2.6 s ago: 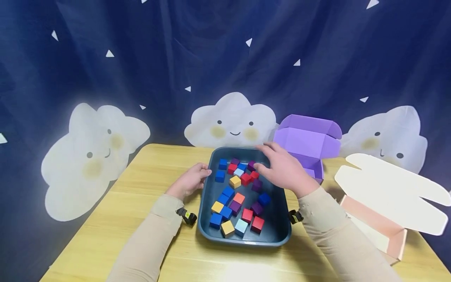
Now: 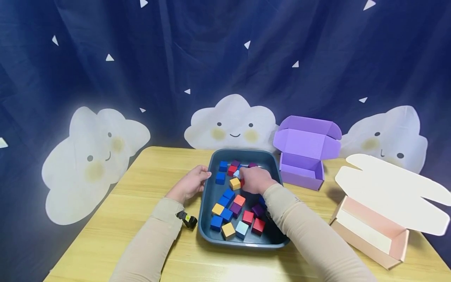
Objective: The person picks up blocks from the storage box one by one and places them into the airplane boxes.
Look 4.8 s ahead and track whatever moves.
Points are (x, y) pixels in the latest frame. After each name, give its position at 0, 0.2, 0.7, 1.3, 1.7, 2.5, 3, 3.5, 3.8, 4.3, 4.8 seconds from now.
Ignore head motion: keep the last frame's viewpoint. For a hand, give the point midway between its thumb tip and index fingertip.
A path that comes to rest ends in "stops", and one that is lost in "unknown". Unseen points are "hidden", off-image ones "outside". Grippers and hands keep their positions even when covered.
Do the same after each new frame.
red block: (242, 183) (242, 182) (253, 173) (278, 158) (288, 157) (284, 161) (284, 161) (285, 159) (285, 163) stops
right hand: (241, 184) (241, 185) (254, 169) (278, 156) (290, 156) (287, 162) (285, 162) (285, 160) (283, 156) (261, 154) (250, 161)

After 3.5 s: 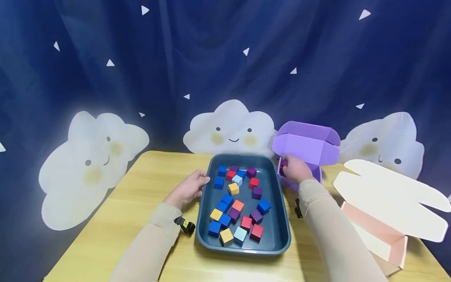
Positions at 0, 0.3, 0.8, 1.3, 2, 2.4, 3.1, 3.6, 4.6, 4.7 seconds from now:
red block: (254, 183) (254, 183) (254, 183) (254, 183) (254, 183) (252, 185) (250, 188) (249, 180) (286, 163) (288, 163)
right hand: (284, 165) (282, 161) (260, 159) (249, 165) (249, 178) (246, 181) (246, 182) (247, 177) (288, 162) (290, 163)

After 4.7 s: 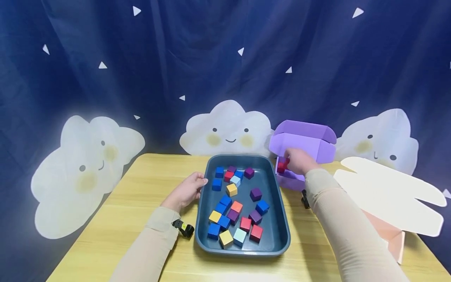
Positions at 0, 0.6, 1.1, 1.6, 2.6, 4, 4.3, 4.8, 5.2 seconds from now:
right hand: (288, 162) (289, 165) (288, 167) (288, 169) (267, 156) (229, 182) (230, 183) stops

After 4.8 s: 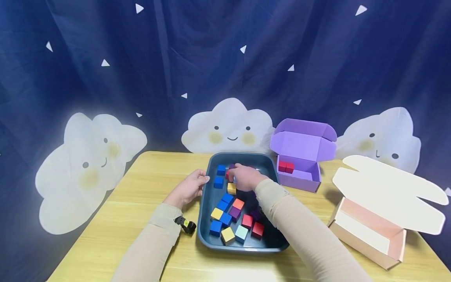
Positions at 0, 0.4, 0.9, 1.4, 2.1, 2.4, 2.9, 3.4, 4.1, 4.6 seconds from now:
light blue block: (235, 181) (235, 181) (240, 182) (257, 165) (291, 161) (297, 163) (296, 167) stops
right hand: (232, 184) (232, 184) (238, 181) (255, 162) (292, 158) (298, 160) (299, 163) (299, 166) stops

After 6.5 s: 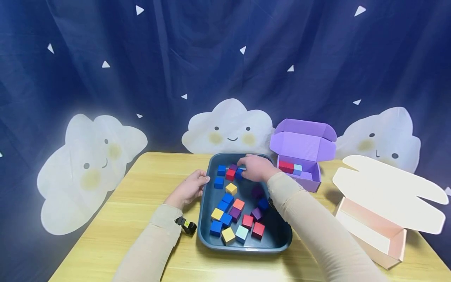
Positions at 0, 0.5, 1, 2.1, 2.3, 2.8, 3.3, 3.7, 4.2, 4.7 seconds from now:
dark blue block: (240, 174) (239, 175) (240, 177) (261, 163) (273, 162) (292, 161) (304, 164) (306, 165) (305, 169) (303, 170)
right hand: (239, 170) (237, 176) (238, 178) (261, 162) (272, 160) (292, 160) (306, 162) (308, 164) stops

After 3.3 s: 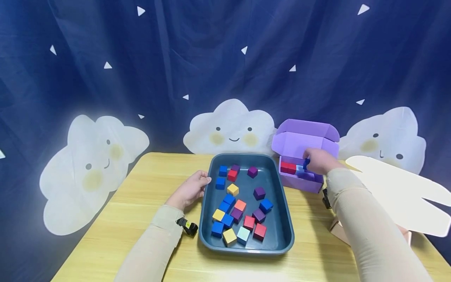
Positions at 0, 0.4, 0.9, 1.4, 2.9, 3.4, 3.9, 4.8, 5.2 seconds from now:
right hand: (308, 163) (311, 165) (309, 165) (309, 167) (307, 170) (286, 162) (260, 160) (247, 174) (248, 175)

